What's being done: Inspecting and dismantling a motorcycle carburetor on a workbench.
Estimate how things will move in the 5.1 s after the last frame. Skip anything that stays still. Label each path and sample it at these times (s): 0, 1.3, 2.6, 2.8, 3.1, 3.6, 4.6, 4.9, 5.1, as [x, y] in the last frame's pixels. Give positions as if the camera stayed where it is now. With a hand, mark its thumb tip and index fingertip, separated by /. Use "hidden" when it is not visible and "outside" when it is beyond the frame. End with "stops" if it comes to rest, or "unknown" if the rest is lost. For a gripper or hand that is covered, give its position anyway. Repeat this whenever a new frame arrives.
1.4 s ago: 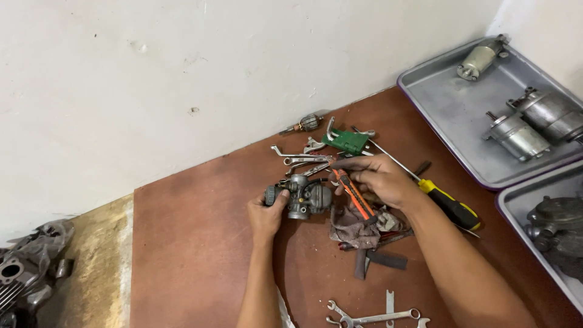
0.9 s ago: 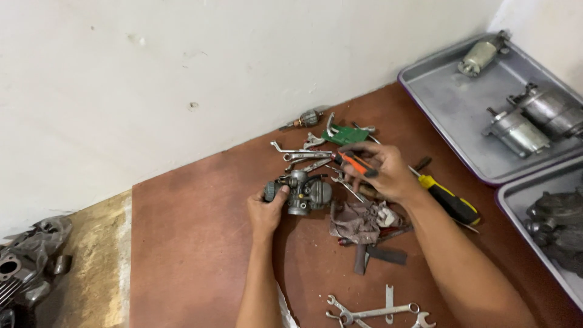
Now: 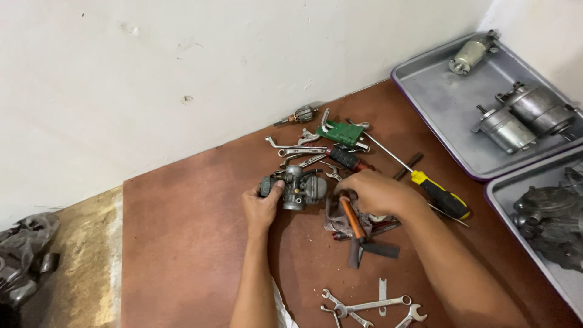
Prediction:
clear tester screwdriver with red cap: [375, 231] [366, 241] [342, 152] [342, 152] [342, 153] [344, 156] stops
right hand: [361, 203]/[340, 195] [393, 243]/[399, 237] [326, 174]/[320, 161] [326, 172]/[321, 162] [324, 173]/[322, 169] [324, 177]/[324, 171] [326, 178]/[325, 175] [322, 183]/[321, 178] [326, 173]/[324, 169]

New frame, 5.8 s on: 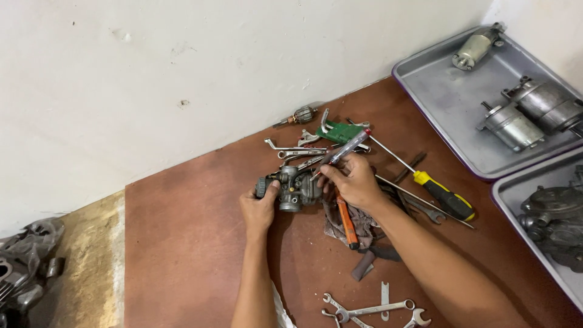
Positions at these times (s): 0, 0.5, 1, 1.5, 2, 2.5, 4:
orange utility knife: [346, 220] [346, 220] [346, 220] [346, 220] [356, 204] [349, 199] hidden
clear tester screwdriver with red cap: [344, 152] [343, 154] [351, 165] [343, 185] [356, 193] [371, 203] hidden
dirty pinkish-grey rag: [356, 225] [356, 225] [356, 225] [356, 225] [342, 221] [330, 229] [330, 229]
right hand: [322, 167]/[321, 162] [322, 172]/[320, 168] [363, 195]/[369, 187] [356, 196]/[368, 187] [336, 194]/[340, 189] [341, 182]/[336, 178] [327, 190]/[327, 179]

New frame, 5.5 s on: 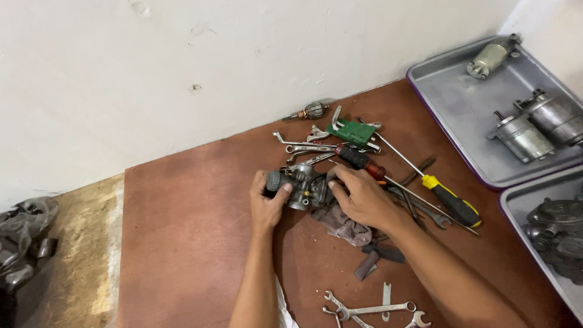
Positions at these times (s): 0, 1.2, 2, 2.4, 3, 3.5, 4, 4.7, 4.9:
right hand: [332, 183]/[334, 187] [326, 193]/[330, 189] [326, 191]/[330, 189] [324, 192]/[328, 189] [324, 190]/[324, 186] [322, 195]/[325, 190] stops

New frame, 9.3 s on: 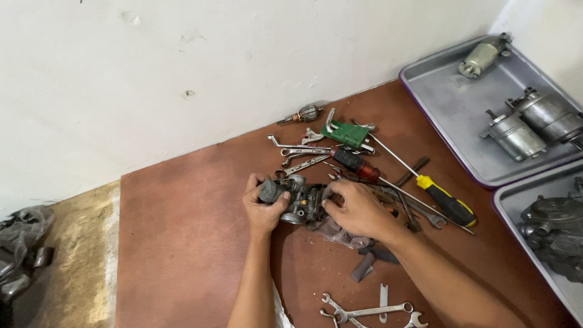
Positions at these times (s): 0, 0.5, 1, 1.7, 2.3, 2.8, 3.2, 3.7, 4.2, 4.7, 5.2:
left hand: [290, 195]/[277, 200] [289, 194]/[278, 198] [290, 195]/[278, 200] [289, 195]/[277, 200] [290, 196]/[277, 200] [289, 195]/[277, 201] [289, 195]/[276, 200] [288, 195]/[276, 201] [288, 196]/[276, 202] [282, 193]/[275, 198] [279, 190]/[274, 194]
right hand: [325, 204]/[327, 202] [324, 206]/[325, 203] [324, 206]/[326, 203] [324, 205]/[327, 202] [325, 203]/[327, 200] [323, 204]/[329, 200] [324, 204]/[327, 200] [324, 205]/[325, 202] [324, 205]/[326, 201] [329, 208]/[327, 200] [329, 216]/[332, 213]

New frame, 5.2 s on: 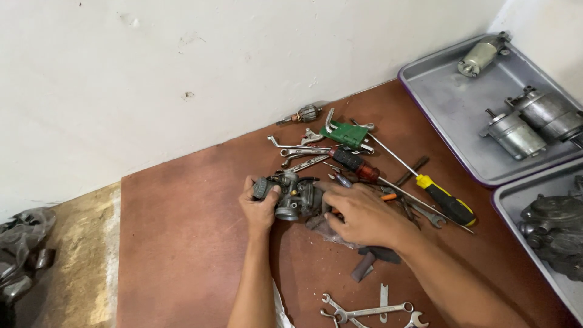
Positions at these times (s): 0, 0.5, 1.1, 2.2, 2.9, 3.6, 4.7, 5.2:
small folded piece of sandpaper: [325, 204] [326, 237] [323, 188] [320, 195] stops
right hand: [329, 216]/[332, 213] [335, 244]/[318, 235] [323, 195]/[320, 194] [319, 201]/[318, 200] [319, 204]/[318, 201] stops

